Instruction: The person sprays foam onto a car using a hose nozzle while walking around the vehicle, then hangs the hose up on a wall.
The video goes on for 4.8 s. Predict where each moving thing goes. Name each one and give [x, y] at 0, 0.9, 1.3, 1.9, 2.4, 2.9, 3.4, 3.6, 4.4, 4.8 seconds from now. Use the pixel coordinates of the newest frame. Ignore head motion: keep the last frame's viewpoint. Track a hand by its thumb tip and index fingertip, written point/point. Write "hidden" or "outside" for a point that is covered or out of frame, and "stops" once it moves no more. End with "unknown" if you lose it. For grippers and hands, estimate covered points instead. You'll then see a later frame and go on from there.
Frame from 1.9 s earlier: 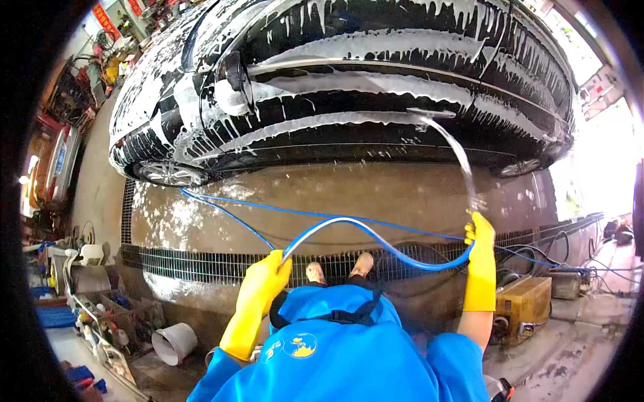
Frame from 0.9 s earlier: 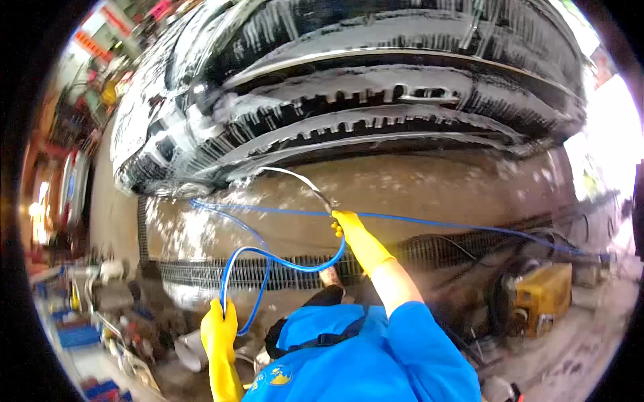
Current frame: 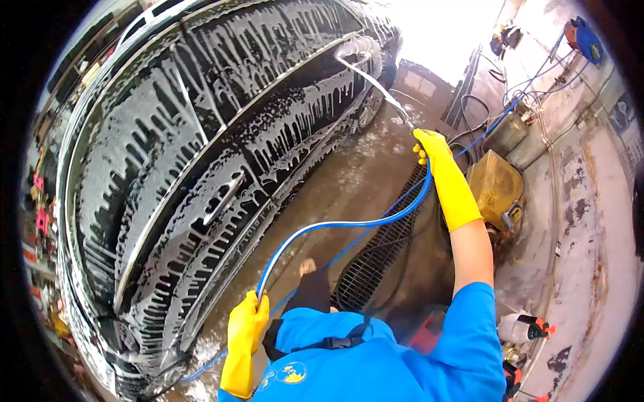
blue hose with metal foam nozzle: [409, 123] [400, 39] [428, 31] outside outside outside outside outside outside [415, 6]
left hand: [265, 299]/[260, 299] [313, 116]/[309, 123] [389, 69]/[386, 74] [416, 40]/[411, 44] [425, 29]/[422, 33] [439, 25]/[437, 29] [427, 19]/[427, 22] [424, 16]/[424, 18] [439, 18]/[441, 20] [452, 26]/[453, 28]
right hand: [415, 132]/[414, 134] [410, 53]/[412, 57] [434, 43]/[435, 46] [439, 2]/[437, 4] outside outside outside outside outside/[408, 1] [414, 9]/[411, 10]

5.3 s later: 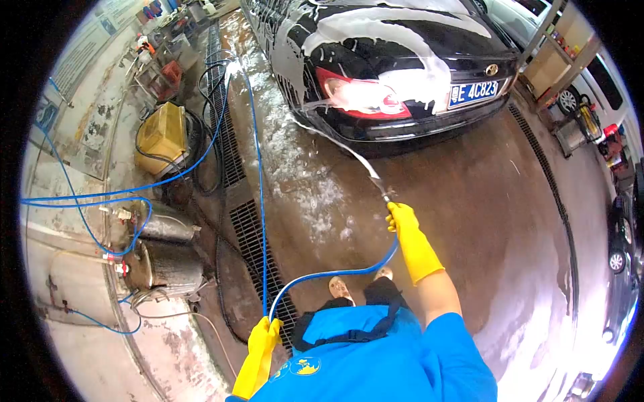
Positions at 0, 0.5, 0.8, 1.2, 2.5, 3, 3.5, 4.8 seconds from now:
blue hose with metal foam nozzle: [383, 192] [494, 188] [552, 179] [569, 135] [564, 131] [565, 85] [546, 45] outside
left hand: [277, 322]/[279, 327] [395, 303]/[386, 308] [462, 284]/[450, 287] [511, 231]/[501, 234] [560, 214]/[561, 218] [561, 153]/[559, 158] [557, 112]/[556, 115] [529, 49]/[527, 52]
right hand: [391, 204]/[390, 208] [501, 203]/[495, 202] [554, 191]/[548, 190] [579, 151]/[573, 148] [573, 137]/[569, 138] [578, 90]/[573, 89] [560, 53]/[555, 53] outside

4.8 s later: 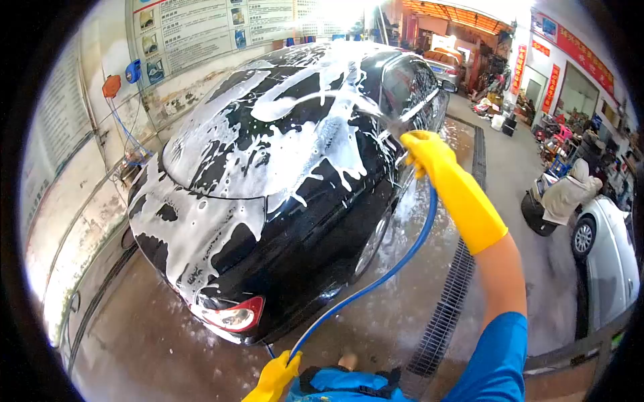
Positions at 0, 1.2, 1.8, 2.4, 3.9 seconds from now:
blue hose with metal foam nozzle: [399, 131] [469, 225] [416, 304] [462, 246] outside
left hand: [298, 360]/[296, 358] [362, 398]/[349, 400] outside [353, 398]/[345, 391] outside
right hand: [403, 137]/[405, 140] [470, 226]/[465, 228] [426, 301]/[424, 304] [470, 250]/[466, 253] outside

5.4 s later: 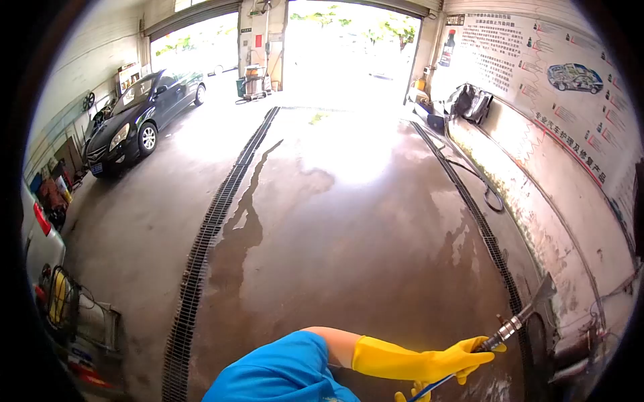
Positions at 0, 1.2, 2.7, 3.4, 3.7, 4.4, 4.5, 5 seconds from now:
blue hose with metal foam nozzle: [515, 324] [548, 165] [488, 127] [482, 121] [496, 125] [557, 147] [565, 153] [580, 153]
left hand: [492, 356]/[500, 349] [546, 165]/[549, 167] [475, 132]/[475, 135] [473, 126]/[472, 128] [487, 130]/[487, 131] [559, 152]/[559, 152] [567, 157]/[567, 158] [582, 156]/[582, 158]
right hand: [400, 394]/[421, 381] [521, 302]/[521, 304] [518, 153]/[519, 153] [500, 124]/[500, 124] [519, 134]/[519, 134] [555, 174]/[558, 177] [557, 176]/[563, 177] [566, 185]/[569, 188]

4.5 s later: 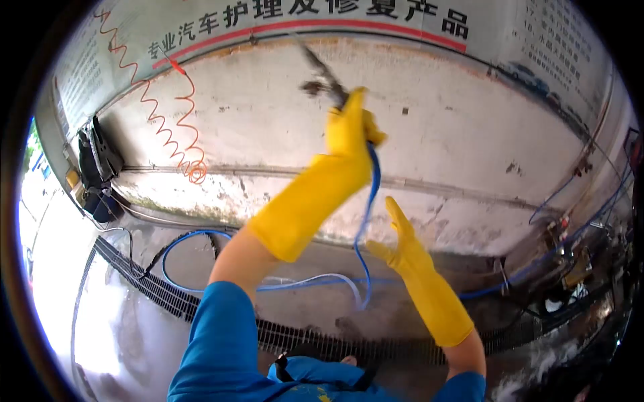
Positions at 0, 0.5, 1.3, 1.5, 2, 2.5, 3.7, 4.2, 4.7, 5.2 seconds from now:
blue hose with metal foam nozzle: [326, 77] [398, 5] [321, 40] [346, 89] [377, 122] [312, 82] [276, 71] [289, 15] hidden hidden
left hand: [360, 91]/[357, 98] [423, 15]/[423, 22] [330, 13]/[339, 24] [347, 25]/[355, 36] [387, 114]/[385, 104] [306, 66]/[297, 61] [293, 66]/[290, 63] [290, 16]/[289, 22] [378, 60]/[373, 59] [537, 302]/[539, 299]
right hand: [366, 243]/[389, 202] [396, 179]/[409, 169] [451, 16]/[460, 26] [404, 8]/[419, 9] [404, 22]/[422, 22] [417, 38]/[425, 50] [419, 39]/[426, 51] [435, 75]/[437, 81] [444, 364]/[444, 367] outside

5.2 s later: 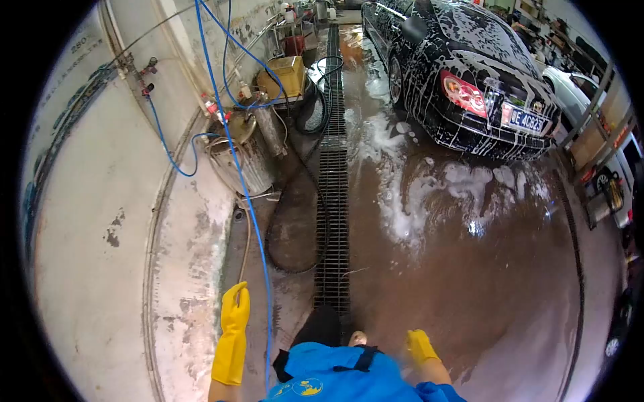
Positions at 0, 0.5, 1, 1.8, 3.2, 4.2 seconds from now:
left hand: [244, 293]/[242, 286] [309, 122]/[309, 120] [360, 84]/[359, 87] [331, 55]/[330, 59] outside [318, 1]/[317, 2]
right hand: [409, 332]/[411, 333] [410, 219]/[409, 228] [407, 131]/[408, 137] [386, 62]/[388, 65] [343, 4]/[342, 4] [323, 1]/[323, 1]

